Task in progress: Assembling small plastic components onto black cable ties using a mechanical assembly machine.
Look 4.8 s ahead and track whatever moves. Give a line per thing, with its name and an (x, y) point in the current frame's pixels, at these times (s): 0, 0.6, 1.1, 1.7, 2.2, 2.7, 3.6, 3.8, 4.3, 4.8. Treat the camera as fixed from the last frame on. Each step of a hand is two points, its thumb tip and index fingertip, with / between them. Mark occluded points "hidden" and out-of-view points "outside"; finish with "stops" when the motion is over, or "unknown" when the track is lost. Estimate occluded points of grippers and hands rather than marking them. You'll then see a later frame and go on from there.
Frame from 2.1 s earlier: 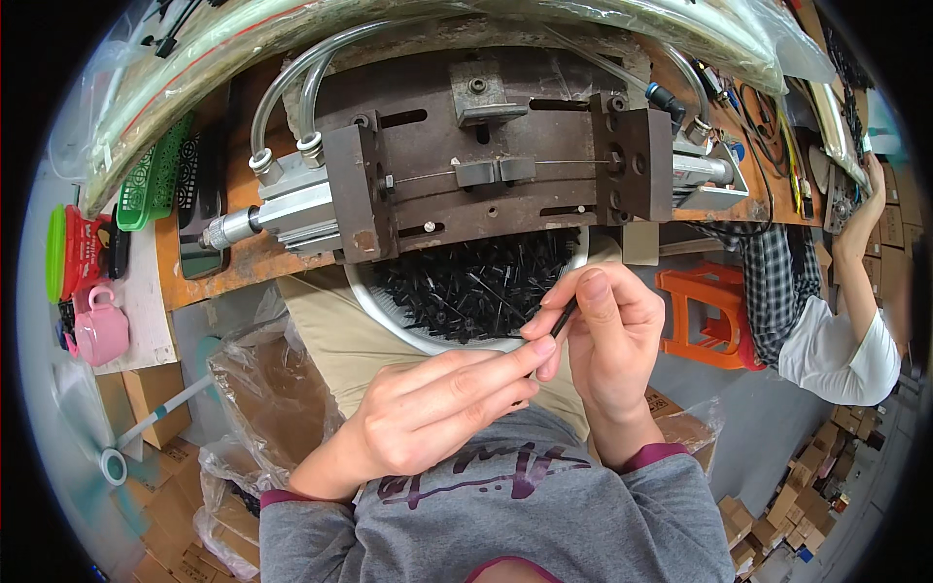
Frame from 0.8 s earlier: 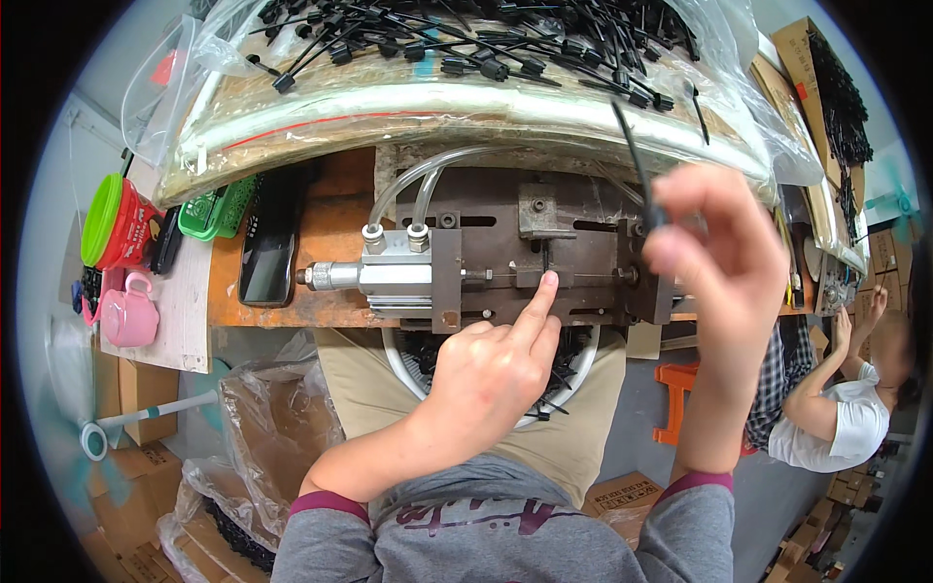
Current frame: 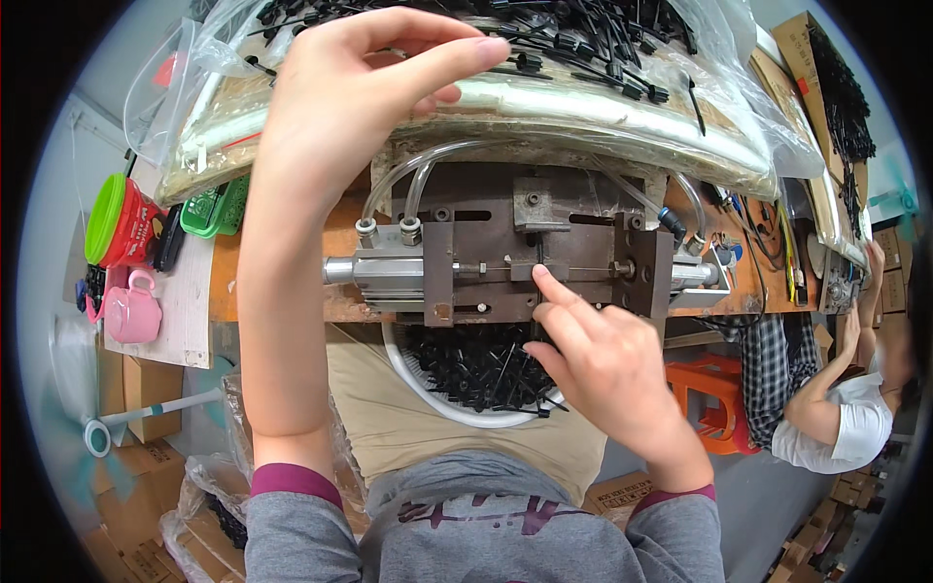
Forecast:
black cable tie: (496, 79) (456, 122) (535, 267) (540, 250) hidden hidden hidden hidden hidden hidden
bunch of black cable ties: hidden hidden (595, 41) (693, 124) (634, 284) (686, 305) (662, 330) (668, 323) (643, 318) (629, 328)
black cable tie: hidden hidden hidden hidden (593, 364) (539, 261) hidden hidden hidden hidden
black cable tie: hidden hidden hidden hidden hidden hidden (555, 341) (541, 267) (540, 272) hidden
left hand: (483, 63)/(473, 50) (455, 171)/(456, 131) (542, 369)/(533, 336) (543, 348)/(537, 324) (577, 410)/(579, 344) (540, 352)/(538, 327) (538, 411)/(535, 363) (532, 361)/(536, 334) (564, 363)/(564, 328) (568, 396)/(573, 361)
right hand: (544, 343)/(555, 320) (505, 65)/(520, 39) (544, 4)/(573, 6) (707, 103)/(682, 91) (592, 318)/(590, 283) (676, 302)/(672, 278) (700, 308)/(666, 305) (682, 325)/(661, 299) (643, 332)/(632, 301) (616, 333)/(602, 309)

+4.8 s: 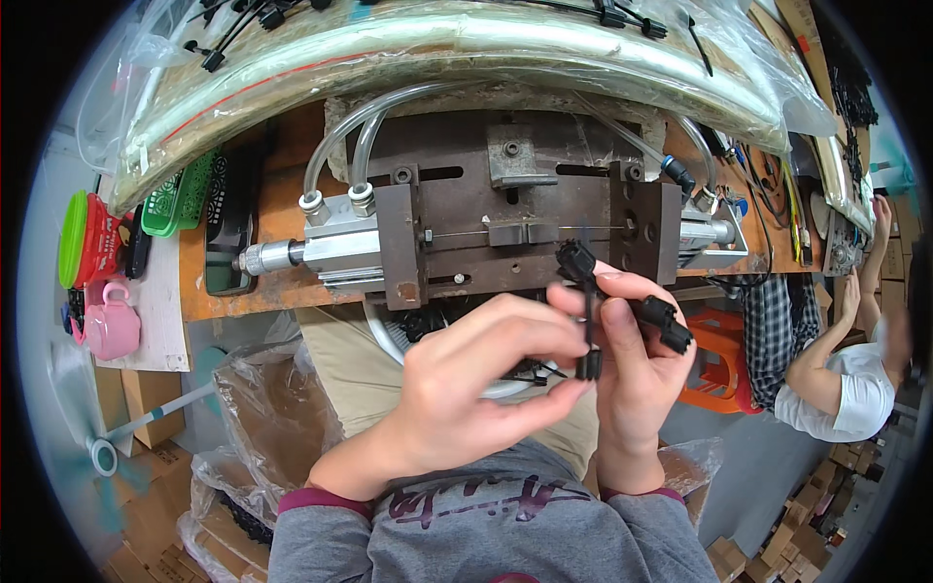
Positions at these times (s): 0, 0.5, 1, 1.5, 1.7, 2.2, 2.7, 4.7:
bunch of black cable ties: (634, 300) (683, 305) (652, 325) (710, 314) (720, 331) (623, 354) hidden hidden
black cable tie: (589, 328) (526, 229) (524, 226) hidden hidden hidden hidden hidden
black cable tie: hidden hidden hidden (525, 236) (525, 218) (522, 266) hidden hidden
black cable tie: hidden hidden hidden hidden hidden (589, 342) (527, 214) hidden
black cable tie: hidden hidden hidden hidden hidden hidden (666, 340) (529, 216)
left hand: (564, 380)/(568, 342) (513, 339)/(532, 301) (539, 350)/(556, 299) (519, 341)/(524, 311) (518, 322)/(527, 291) (563, 405)/(576, 353) (520, 320)/(528, 289) (527, 323)/(530, 291)
right hand: (618, 307)/(601, 278) (666, 302)/(667, 271) (623, 329)/(620, 308) (692, 288)/(687, 252) (698, 308)/(708, 276) (580, 350)/(588, 316) (603, 372)/(690, 287) (675, 260)/(672, 240)

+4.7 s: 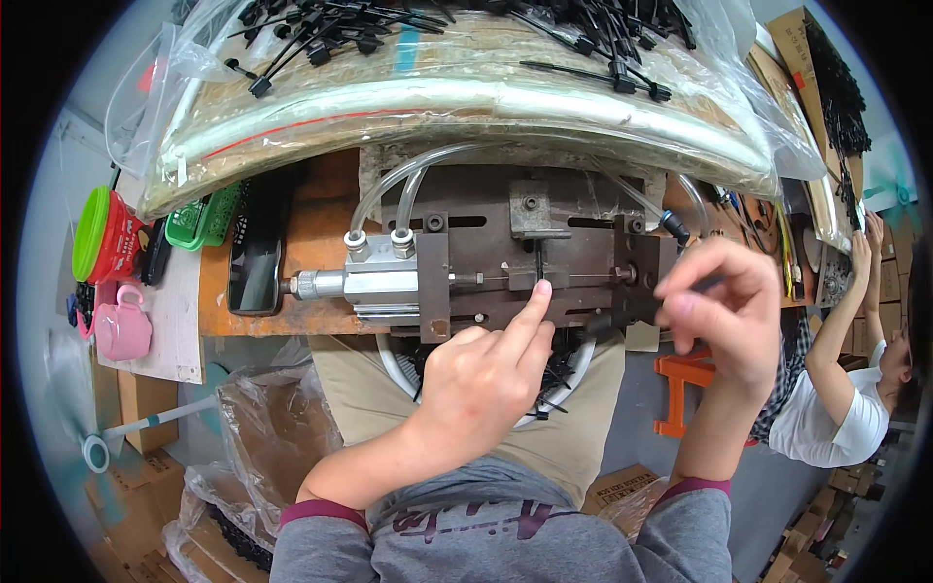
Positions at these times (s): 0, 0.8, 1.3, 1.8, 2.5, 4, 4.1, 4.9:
black cable tie: (649, 303) (537, 261) (538, 259) hidden hidden hidden hidden hidden
bunch of black cable ties: (601, 79) (592, 69) (628, 81) (645, 143) (654, 316) (659, 318) (657, 318) (595, 319)
black cable tie: hidden hidden hidden hidden (544, 345) (537, 266) (536, 272) hidden
left hand: (535, 358)/(539, 330) (537, 351)/(537, 329) (531, 349)/(534, 329) (554, 387)/(552, 321) (504, 395)/(499, 379) (546, 362)/(545, 336) (551, 369)/(552, 342) (550, 402)/(575, 375)
right hand: (666, 302)/(664, 285) (572, 78)/(595, 61) (625, 95)/(616, 68) (654, 163)/(640, 124) (643, 352)/(652, 320) (654, 346)/(667, 305) (651, 343)/(666, 304) (594, 344)/(599, 310)

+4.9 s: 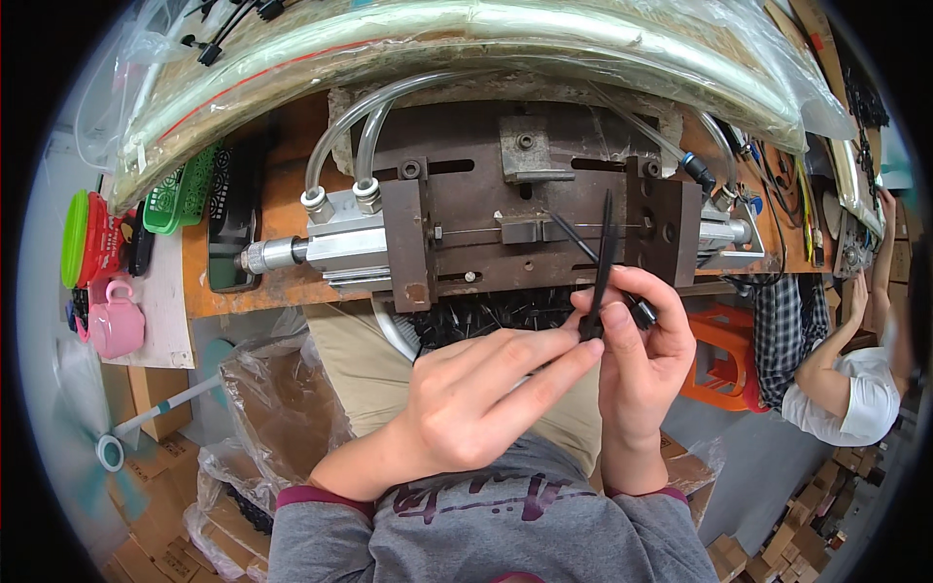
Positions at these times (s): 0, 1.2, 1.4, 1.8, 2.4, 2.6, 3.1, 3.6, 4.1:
bunch of black cable ties: (609, 280) (690, 326) (666, 325) (671, 357) hidden hidden hidden hidden hidden
black cable tie: (601, 277) (538, 211) (539, 218) hidden hidden hidden hidden hidden hidden
black cable tie: hidden hidden hidden (544, 266) (541, 210) (524, 206) hidden hidden hidden
black cable tie: hidden hidden hidden hidden (682, 325) (629, 333) (542, 217) (526, 253) (594, 261)
black cable tie: hidden hidden hidden hidden hidden hidden (265, 14) (404, 50) (393, 240)
left hand: (556, 375)/(585, 347) (530, 322)/(539, 288) (561, 348)/(568, 297) (541, 353)/(558, 315) (529, 331)/(538, 289) (502, 296)/(507, 239) (258, 24)/outside (288, 105)/(331, 52) (362, 309)/(360, 212)
right hand: (608, 308)/(614, 269) (681, 365)/(703, 306) (642, 352)/(670, 310) (614, 332)/(648, 306) (633, 368)/(677, 295) (585, 360)/(617, 327) (548, 312)/(548, 291) (540, 296)/(554, 187) (577, 347)/(592, 300)

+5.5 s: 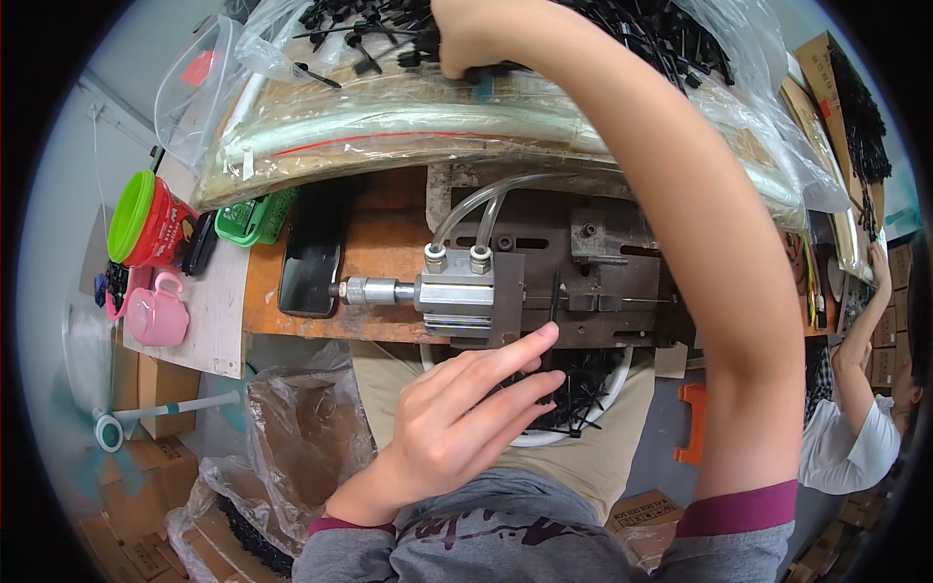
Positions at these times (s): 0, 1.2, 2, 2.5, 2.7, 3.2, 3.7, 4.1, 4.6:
black cable tie: (555, 303) (593, 287) hidden hidden hidden hidden hidden hidden hidden
bunch of black cable ties: hidden (760, 94) (682, 369) (695, 378) (704, 381) (659, 396) (692, 402) (668, 388) (689, 391)
black cable tie: hidden hidden hidden (598, 321) (593, 291) (593, 314) hidden hidden hidden
left hand: (536, 411)/(549, 379) (585, 368)/(587, 351) (584, 379)/(595, 343) (579, 398)/(596, 365) (574, 381)/(587, 355) (624, 436)/(633, 390) (575, 381)/(589, 354) (609, 415)/(617, 373) (578, 389)/(596, 358)
right hand: (464, 59)/(467, 39) (737, 80)/(722, 69) (673, 357)/(679, 317) (678, 352)/(689, 325) (674, 353)/(700, 346) (643, 384)/(651, 356) (681, 362)/(705, 364) (651, 388)/(668, 372) (657, 373)/(679, 343)

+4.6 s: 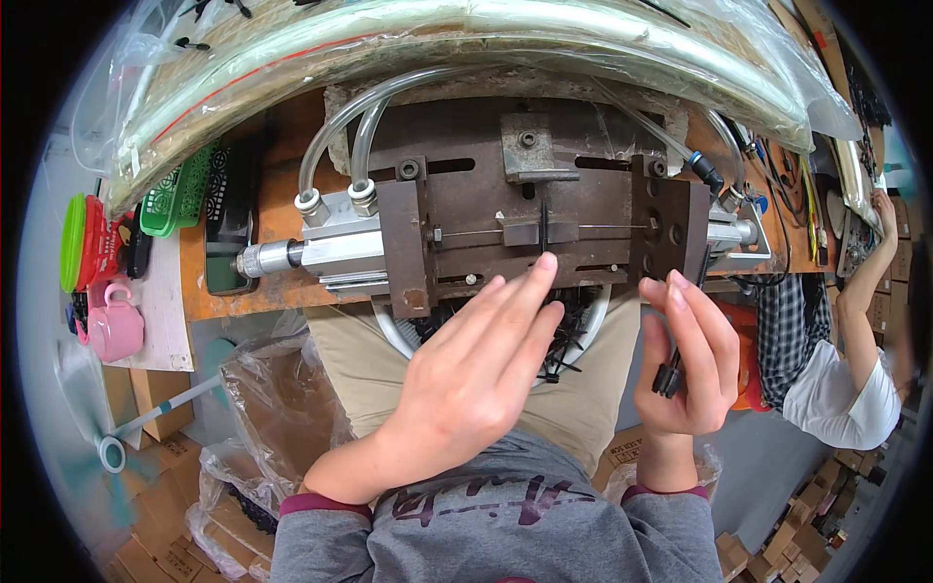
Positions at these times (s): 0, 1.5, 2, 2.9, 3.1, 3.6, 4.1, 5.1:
black cable tie: hidden (426, 121) (546, 219) (537, 215) hidden hidden hidden hidden
bunch of black cable ties: hidden outside outside (701, 22) (673, 229) (714, 308) (674, 338) (721, 371)
black cable tie: hidden hidden hidden hidden (593, 269) (540, 217) (543, 241) hidden
left hand: (534, 344)/(551, 306) (430, 266)/(417, 179) (538, 343)/(546, 313) (564, 346)/(561, 287) (555, 345)/(585, 304) (540, 327)/(545, 298) (565, 364)/(594, 325) (542, 324)/(545, 293)
right hand: (635, 323)/(661, 287) (572, 161)/(603, 99) outside outside (639, 200)/(629, 196) (689, 289)/(709, 261) (673, 310)/(680, 300) (654, 348)/(704, 336)

